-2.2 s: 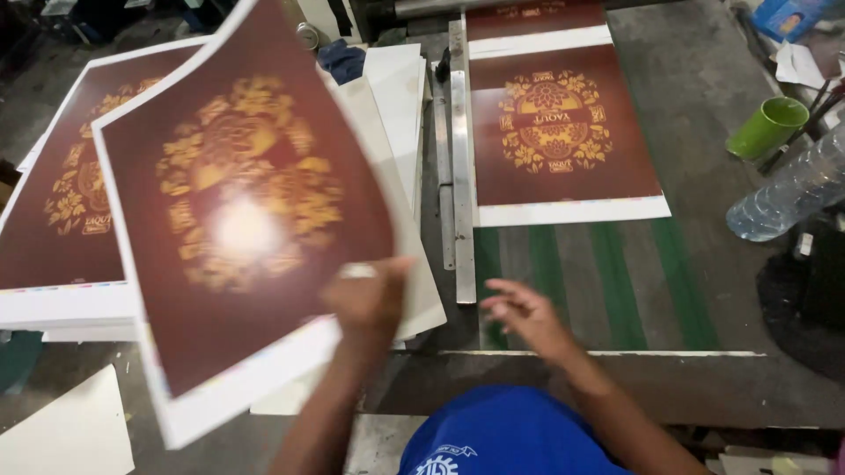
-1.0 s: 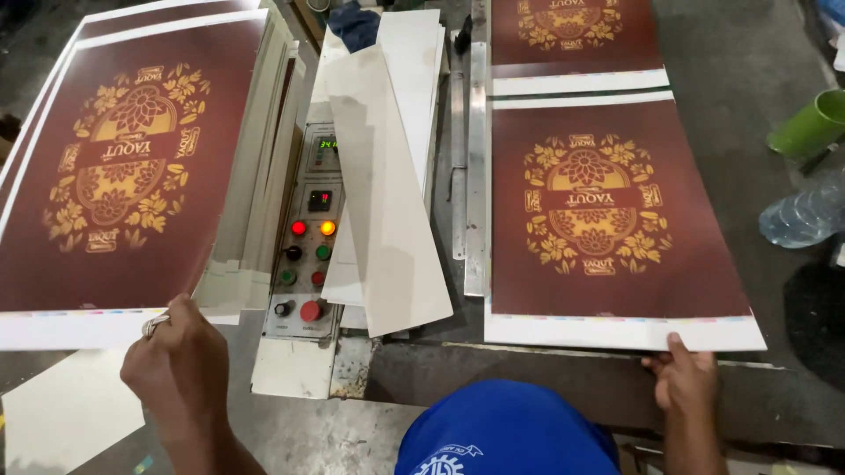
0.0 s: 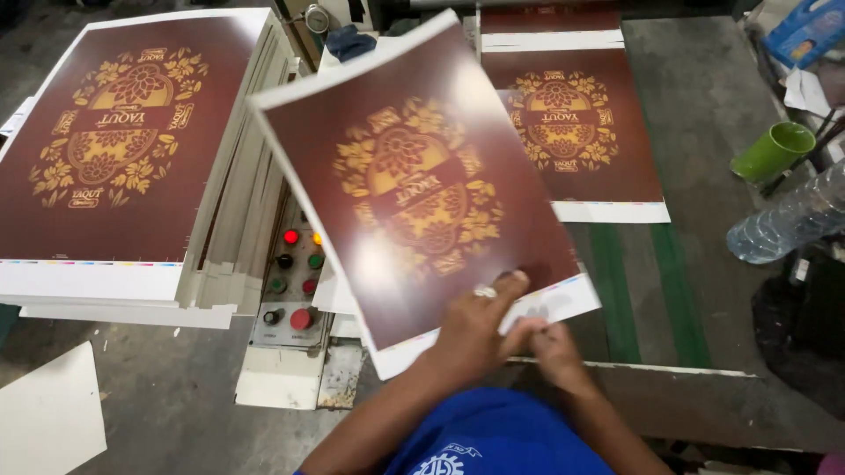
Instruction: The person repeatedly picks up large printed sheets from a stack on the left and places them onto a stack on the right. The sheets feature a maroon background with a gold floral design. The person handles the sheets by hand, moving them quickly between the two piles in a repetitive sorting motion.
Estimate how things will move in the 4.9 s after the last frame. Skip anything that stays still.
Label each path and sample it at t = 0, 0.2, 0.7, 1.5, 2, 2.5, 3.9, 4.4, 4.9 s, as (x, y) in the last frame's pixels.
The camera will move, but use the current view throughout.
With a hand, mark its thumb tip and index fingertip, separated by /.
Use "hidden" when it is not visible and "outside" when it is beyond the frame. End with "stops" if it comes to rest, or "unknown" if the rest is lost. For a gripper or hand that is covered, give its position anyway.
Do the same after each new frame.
maroon sheet with gold floral print: (420, 189) (498, 204) (594, 227) (558, 55) (558, 55) (558, 55) (558, 55) hidden hidden
maroon sheet with gold floral print: (119, 125) (119, 125) (119, 125) (170, 153) (327, 211) (540, 223) (550, 89) stops
maroon sheet with gold floral print: hidden hidden hidden (47, 151) (47, 151) (47, 151) (301, 173) (403, 190) (571, 226)
left hand: (534, 318)/(523, 275) (374, 262)/(370, 244) (178, 290)/(137, 294) (241, 286)/(241, 281) (515, 299)/(496, 294) (222, 255)/(160, 249) (409, 293)/(400, 300) (461, 291)/(448, 271) (212, 285)/(142, 276)
right hand: (519, 329)/(509, 329) (576, 331)/(574, 325) (671, 376)/(680, 367) (637, 323)/(646, 314) (486, 331)/(483, 318) (640, 355)/(643, 349) (554, 316)/(553, 297) (533, 308)/(530, 298) (664, 359)/(669, 351)

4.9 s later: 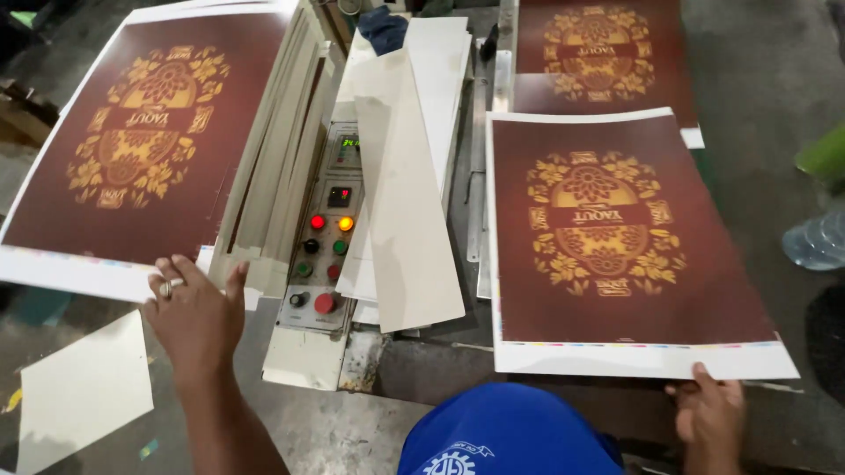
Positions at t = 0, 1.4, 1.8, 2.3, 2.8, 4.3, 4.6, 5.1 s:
maroon sheet with gold floral print: (605, 222) (610, 109) (610, 109) (610, 109) (610, 109) hidden hidden hidden
maroon sheet with gold floral print: (148, 125) (407, 165) (537, 203) (626, 227) (620, 194) (607, 41) stops
maroon sheet with gold floral print: hidden (145, 116) (145, 116) (145, 116) (172, 115) (615, 220) (627, 232) (618, 172)
left hand: (237, 267)/(172, 255) (574, 324)/(558, 283) (322, 242)/(295, 221) (203, 273)/(178, 269) (147, 250)/(144, 269) (235, 262)/(180, 249) (204, 274)/(185, 274) (154, 253)/(136, 273)
right hand: (697, 364)/(703, 355) (523, 327)/(527, 303) (640, 340)/(644, 329) (708, 374)/(715, 367) (681, 315)/(684, 307) (707, 377)/(712, 364) (719, 392)/(720, 381) (691, 294)/(688, 287)

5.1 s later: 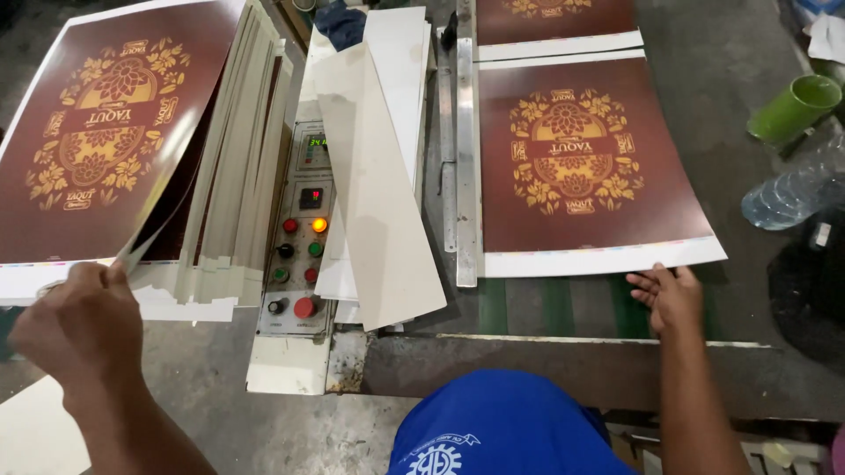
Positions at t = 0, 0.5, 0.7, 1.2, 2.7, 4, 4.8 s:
maroon sheet with gold floral print: (574, 152) (550, 93) (550, 93) (550, 93) (550, 93) hidden hidden
maroon sheet with gold floral print: (106, 125) (193, 166) (275, 189) (487, 173) (546, 2) stops
maroon sheet with gold floral print: hidden (4, 145) (4, 145) (4, 145) (193, 219) (580, 196) (549, 6)
maroon sheet with gold floral print: hidden hidden hidden hidden (39, 145) (39, 145) (163, 153)
left hand: (118, 270)/(101, 292) (351, 262)/(347, 260) (492, 270)/(478, 280) (311, 259)/(303, 242) (465, 275)/(453, 287) (164, 280)/(154, 280) (295, 280)/(294, 266)
right hand: (659, 265)/(657, 259) (536, 286)/(533, 269) (462, 324)/(451, 290) (605, 299)/(604, 287) (470, 331)/(458, 291) (669, 319)/(673, 312) (560, 295)/(556, 277)

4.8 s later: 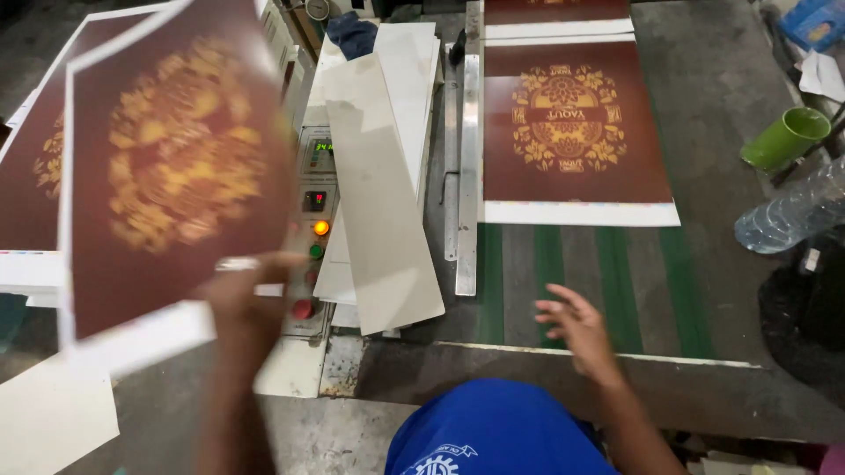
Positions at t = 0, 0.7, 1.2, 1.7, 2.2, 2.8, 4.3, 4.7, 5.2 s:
maroon sheet with gold floral print: (185, 145) (487, 170) (577, 198) (556, 133) (556, 133) (556, 133) (556, 133) hidden hidden
maroon sheet with gold floral print: (46, 152) (46, 152) (46, 152) (131, 116) (324, 187) (509, 208) (509, 123) stops
maroon sheet with gold floral print: hidden hidden hidden hidden (90, 122) (90, 122) (243, 189) (401, 199) (582, 230)
left hand: (298, 278)/(298, 263) (328, 238)/(319, 227) (179, 267)/(156, 272) (162, 258)/(161, 284) (498, 295)/(490, 299) (216, 242)/(153, 238) (407, 294)/(401, 308) (479, 295)/(468, 262) (211, 254)/(159, 251)
right hand: (555, 305)/(551, 287) (608, 309)/(610, 299) (667, 347)/(673, 341) (646, 278)/(647, 272) (483, 335)/(479, 302) (624, 318)/(630, 301) (520, 292)/(516, 275) (542, 302)/(534, 292) (676, 365)/(684, 352)

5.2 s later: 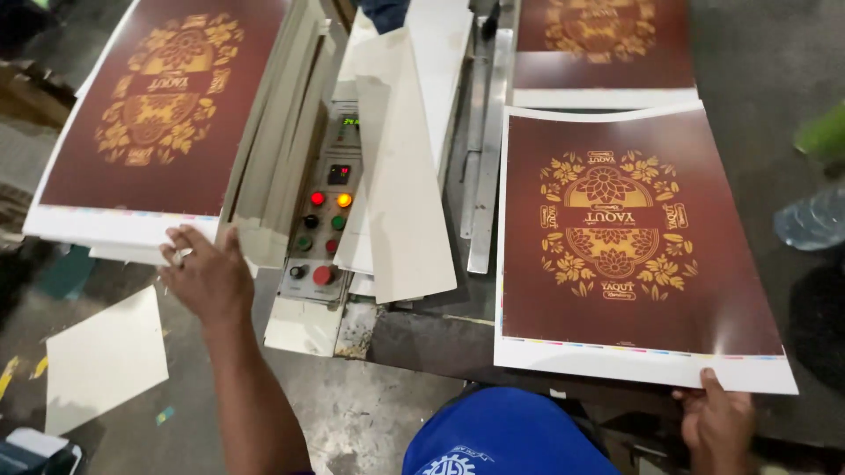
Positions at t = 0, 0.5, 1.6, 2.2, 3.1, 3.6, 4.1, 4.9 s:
maroon sheet with gold floral print: (614, 224) (609, 181) (596, 39) (596, 39) (596, 39) hidden hidden hidden
maroon sheet with gold floral print: (165, 90) (164, 114) (536, 236) (619, 221) (590, 160) stops
maroon sheet with gold floral print: hidden hidden (173, 112) (173, 112) (151, 145) (423, 173) (602, 209) (628, 170)
maroon sheet with gold floral print: hidden hidden hidden hidden (134, 99) (134, 99) (134, 99) (168, 101)
left hand: (233, 233)/(184, 227) (202, 241)/(194, 264) (466, 267)/(463, 256) (231, 248)/(200, 262) (259, 251)/(263, 258) (540, 292)/(525, 282) (234, 215)/(179, 207) (208, 241)/(197, 253)
right hand: (704, 372)/(714, 358) (679, 289)/(684, 279) (605, 313)/(601, 308) (704, 360)/(705, 354) (633, 282)/(633, 271) (544, 295)/(539, 284) (687, 368)/(690, 356) (681, 287)/(678, 280)

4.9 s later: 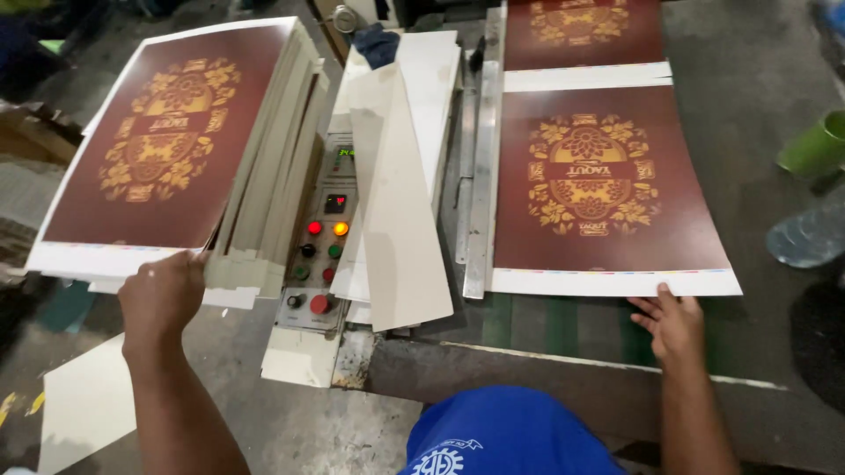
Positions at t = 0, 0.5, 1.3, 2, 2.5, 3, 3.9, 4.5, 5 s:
maroon sheet with gold floral print: (591, 174) (579, 15) (579, 15) (579, 15) (579, 15) hidden hidden hidden hidden
maroon sheet with gold floral print: (165, 129) (157, 165) (524, 197) (598, 175) (593, 13) (593, 13) (593, 13) (593, 13) hidden
maroon sheet with gold floral print: hidden (49, 210) (49, 210) (173, 128) (167, 142) (392, 198) (599, 212) (602, 144) (602, 144)
maroon sheet with gold floral print: hidden hidden hidden hidden hidden (178, 133) (209, 173) (326, 189) (471, 189)
left hand: (202, 257)/(192, 269) (240, 243)/(243, 246) (246, 233)/(190, 225) (215, 254)/(192, 264) (198, 245)/(193, 264) (549, 294)/(526, 278) (271, 267)/(268, 263) (415, 286)/(411, 275) (559, 307)/(544, 260)
right hand: (661, 287)/(659, 280) (575, 302)/(568, 287) (631, 322)/(633, 314) (651, 291)/(654, 282) (606, 305)/(604, 290) (516, 317)/(509, 303) (677, 350)/(684, 339) (609, 298)/(610, 283) (564, 323)/(557, 319)

